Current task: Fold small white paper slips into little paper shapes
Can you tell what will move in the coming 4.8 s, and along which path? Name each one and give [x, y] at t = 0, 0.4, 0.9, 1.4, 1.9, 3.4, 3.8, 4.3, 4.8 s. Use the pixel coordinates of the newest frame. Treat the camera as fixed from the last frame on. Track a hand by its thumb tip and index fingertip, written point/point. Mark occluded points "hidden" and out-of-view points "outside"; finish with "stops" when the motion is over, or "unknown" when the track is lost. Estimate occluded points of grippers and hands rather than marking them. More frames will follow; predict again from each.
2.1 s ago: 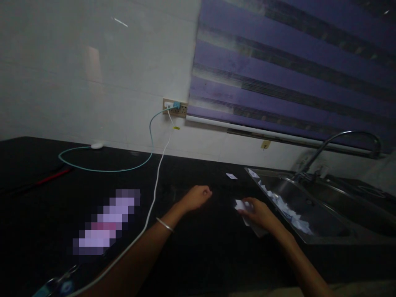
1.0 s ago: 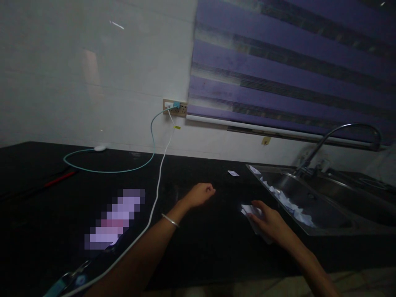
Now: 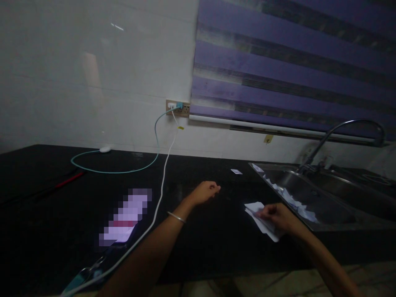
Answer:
small white paper slip: [257, 210] [258, 190] [211, 182] [211, 186] [209, 179] stops
left hand: [222, 187]/[218, 194] [219, 181]/[220, 189] [209, 169]/[212, 177] [213, 173]/[215, 180] [216, 177]/[214, 180] [217, 177]/[213, 183] [216, 176]/[213, 182] stops
right hand: [256, 213]/[266, 221] [260, 181]/[262, 186] [213, 173]/[214, 173] [214, 176]/[213, 175] [216, 173]/[215, 178] [214, 174]/[214, 181] [215, 174]/[215, 181] [215, 175]/[214, 181] [220, 171]/[221, 181]

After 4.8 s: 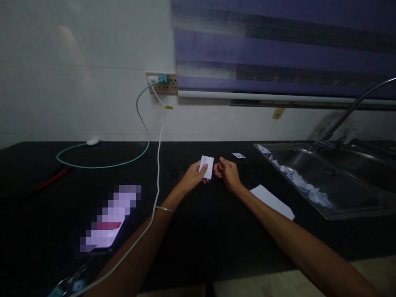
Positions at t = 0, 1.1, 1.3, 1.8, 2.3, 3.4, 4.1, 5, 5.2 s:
left hand: [212, 164]/[211, 168] [212, 165]/[212, 168] [212, 165]/[211, 168] [211, 164]/[208, 179] [209, 162]/[206, 182] [205, 160]/[206, 168] [207, 167]/[207, 164] [204, 159]/[210, 169] [211, 167]/[212, 178]
right hand: [218, 158]/[219, 169] [208, 167]/[204, 172] [210, 166]/[210, 174] [213, 163]/[214, 172] [211, 166]/[212, 174] [210, 168]/[212, 177] [212, 165]/[209, 166] [214, 166]/[209, 163] [213, 168]/[210, 162]

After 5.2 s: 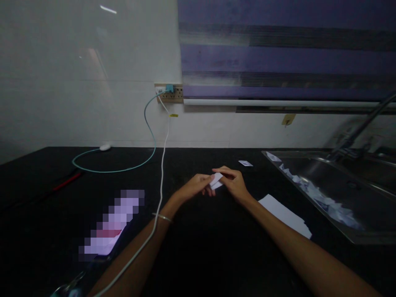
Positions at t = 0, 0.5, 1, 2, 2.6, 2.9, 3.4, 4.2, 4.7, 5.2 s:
small white paper slip: [216, 180] [211, 177] [213, 175] [215, 178] [215, 178] [215, 181] [212, 177] [209, 173] stops
left hand: [215, 175]/[216, 187] [216, 175]/[215, 185] [215, 173]/[215, 184] [213, 173]/[211, 187] [217, 180]/[209, 193] [214, 175]/[211, 188] [212, 173]/[210, 179] [208, 171]/[208, 175] [210, 174]/[210, 180] [209, 173]/[207, 180]
right hand: [217, 176]/[213, 171] [213, 175]/[213, 181] [214, 175]/[214, 179] [217, 172]/[217, 180] [217, 172]/[217, 176] [215, 174]/[215, 177] [208, 186]/[209, 167] [211, 181]/[208, 175] [216, 174]/[211, 175] [215, 175]/[211, 175]

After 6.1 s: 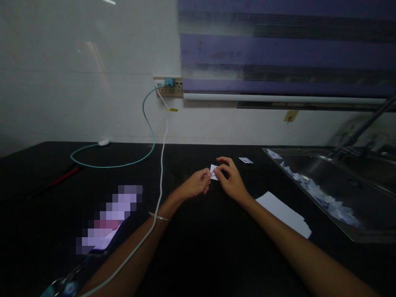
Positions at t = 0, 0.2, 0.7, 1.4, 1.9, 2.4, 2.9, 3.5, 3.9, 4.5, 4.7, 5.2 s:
left hand: [214, 173]/[210, 182] [215, 174]/[211, 182] [215, 174]/[212, 184] [215, 175]/[211, 185] [215, 174]/[212, 183] [214, 173]/[210, 180] [214, 171]/[211, 179] [210, 165]/[209, 176] [210, 165]/[209, 177] [208, 168]/[205, 175] [207, 164]/[205, 173] [212, 169]/[209, 178]
right hand: [216, 170]/[215, 173] [216, 169]/[214, 173] [216, 168]/[215, 172] [216, 169]/[216, 171] [214, 169]/[222, 165] [212, 172]/[217, 166] [214, 171]/[217, 169] [211, 175]/[211, 172] [210, 178]/[209, 168] [209, 179]/[209, 168] [214, 171]/[212, 169] [213, 171]/[212, 173]

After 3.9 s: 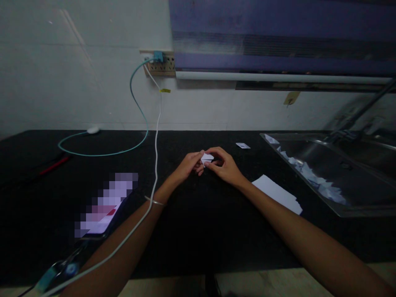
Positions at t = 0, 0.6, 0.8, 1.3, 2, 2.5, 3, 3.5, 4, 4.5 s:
left hand: [206, 150]/[205, 163] [204, 153]/[201, 160] [202, 149]/[201, 158] [208, 154]/[205, 163] [207, 156]/[205, 163] [205, 157]/[204, 162] [205, 151]/[204, 161] [206, 153]/[204, 162] [205, 155]/[204, 164] [208, 156]/[210, 170]
right hand: [206, 163]/[205, 153] [205, 164]/[205, 153] [210, 156]/[208, 154] [209, 156]/[208, 159] [211, 156]/[210, 154] [209, 165]/[203, 162] [209, 164]/[202, 160] [210, 156]/[208, 154] [207, 162]/[207, 165] [207, 162]/[209, 167]

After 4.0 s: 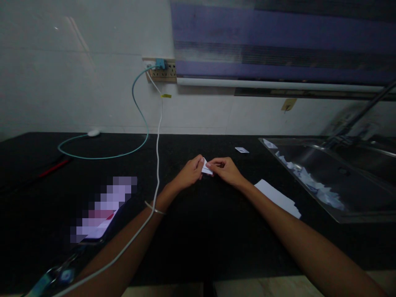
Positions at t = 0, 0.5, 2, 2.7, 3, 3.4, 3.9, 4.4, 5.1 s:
left hand: [205, 160]/[203, 169] [208, 160]/[209, 174] [207, 159]/[205, 166] [210, 162]/[206, 167] [209, 162]/[206, 167] [210, 162]/[206, 168] [211, 163]/[206, 168] [209, 160]/[206, 167] [208, 160]/[207, 170]
right hand: [206, 167]/[206, 169] [206, 167]/[208, 171] [210, 160]/[211, 159] [209, 161]/[210, 162] [208, 162]/[207, 165] [208, 164]/[207, 165] [209, 164]/[208, 164] [211, 162]/[212, 162] [208, 164]/[206, 160]

